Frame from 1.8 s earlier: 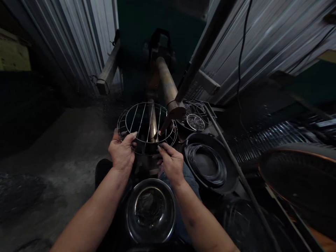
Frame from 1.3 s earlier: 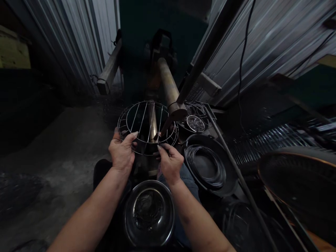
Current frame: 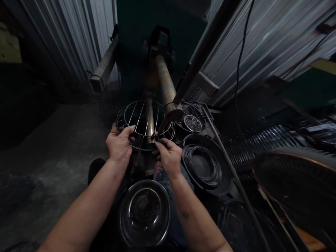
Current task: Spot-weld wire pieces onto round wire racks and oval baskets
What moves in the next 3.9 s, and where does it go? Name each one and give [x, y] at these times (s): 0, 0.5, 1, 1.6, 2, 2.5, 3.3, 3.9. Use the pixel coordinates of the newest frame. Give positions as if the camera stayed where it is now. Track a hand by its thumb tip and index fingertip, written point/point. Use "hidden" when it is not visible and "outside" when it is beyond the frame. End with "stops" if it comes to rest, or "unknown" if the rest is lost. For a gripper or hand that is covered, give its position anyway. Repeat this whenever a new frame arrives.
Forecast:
short wire piece: hidden hidden hidden hidden [158, 145] [153, 141] [155, 142] [156, 138]
left hand: [135, 125]/[125, 125] [135, 125]/[125, 125] [132, 119]/[125, 119] [128, 124]/[118, 123] [127, 127]/[117, 128] [130, 128]/[121, 126] [133, 127]/[124, 123] [133, 124]/[124, 125]
right hand: [157, 142]/[156, 142] [156, 143]/[155, 143] [151, 174]/[148, 169] [154, 208]/[150, 209] [160, 151]/[157, 147] [155, 143]/[152, 142] [157, 143]/[157, 143] [157, 140]/[156, 141]

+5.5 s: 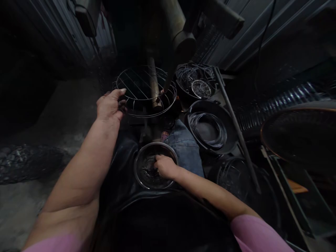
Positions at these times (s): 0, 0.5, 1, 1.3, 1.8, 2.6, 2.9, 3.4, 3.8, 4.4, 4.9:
round wire rack: hidden hidden [147, 91] [143, 86] [144, 82] [147, 80] [146, 80] [148, 83] [149, 87] [150, 88] [147, 86]
short wire piece: hidden hidden [162, 156] [165, 132] [159, 101] [160, 98] [160, 97] [161, 101] [162, 105] hidden hidden
right hand: [159, 168]/[156, 169] [160, 171]/[156, 170] [162, 162]/[162, 159] [165, 135]/[164, 135] [160, 102]/[157, 102] [161, 101]/[161, 101] [162, 99]/[161, 100] unknown

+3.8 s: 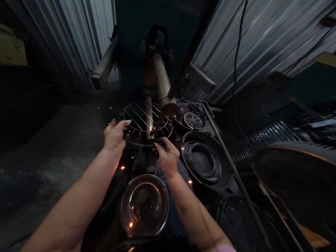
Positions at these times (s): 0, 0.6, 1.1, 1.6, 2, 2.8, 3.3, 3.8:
short wire piece: hidden hidden [168, 179] [163, 149] [152, 136] stops
left hand: [130, 119]/[121, 119] [129, 121]/[119, 120] [128, 125]/[118, 123] [131, 127]/[121, 124] [132, 125]/[123, 122] [134, 121]/[124, 119] stops
right hand: [158, 143]/[157, 140] [153, 211]/[147, 209] [167, 181]/[164, 180] [165, 151]/[163, 149] [154, 138]/[152, 138] stops

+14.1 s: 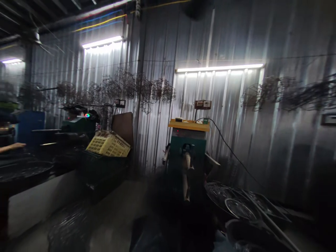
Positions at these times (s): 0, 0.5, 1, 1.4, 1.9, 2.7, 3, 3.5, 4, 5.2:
round wire rack: hidden hidden [126, 198] [166, 199] [181, 205] [184, 206] [185, 200] [187, 195] [190, 197] [191, 195]

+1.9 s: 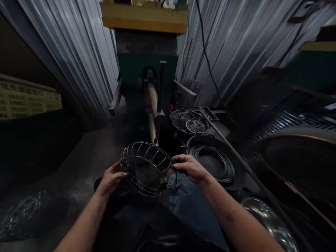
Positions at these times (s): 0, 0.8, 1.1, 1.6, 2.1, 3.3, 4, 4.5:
round wire rack: [148, 168] [150, 159] [151, 151] [153, 145] [157, 147] [157, 146] [158, 148] [156, 146]
left hand: [127, 174]/[123, 160] [152, 164]/[143, 155] [152, 159]/[142, 149] [155, 153]/[145, 144] [159, 154]/[150, 146] [157, 151]/[151, 149] [155, 152]/[152, 152] [150, 150]/[152, 151]
right hand: [172, 167]/[170, 163] [167, 165]/[166, 164] [170, 159]/[169, 156] [170, 149]/[170, 149] [172, 148]/[172, 148] [167, 141]/[167, 141] [173, 146]/[172, 147] [166, 140]/[167, 141]

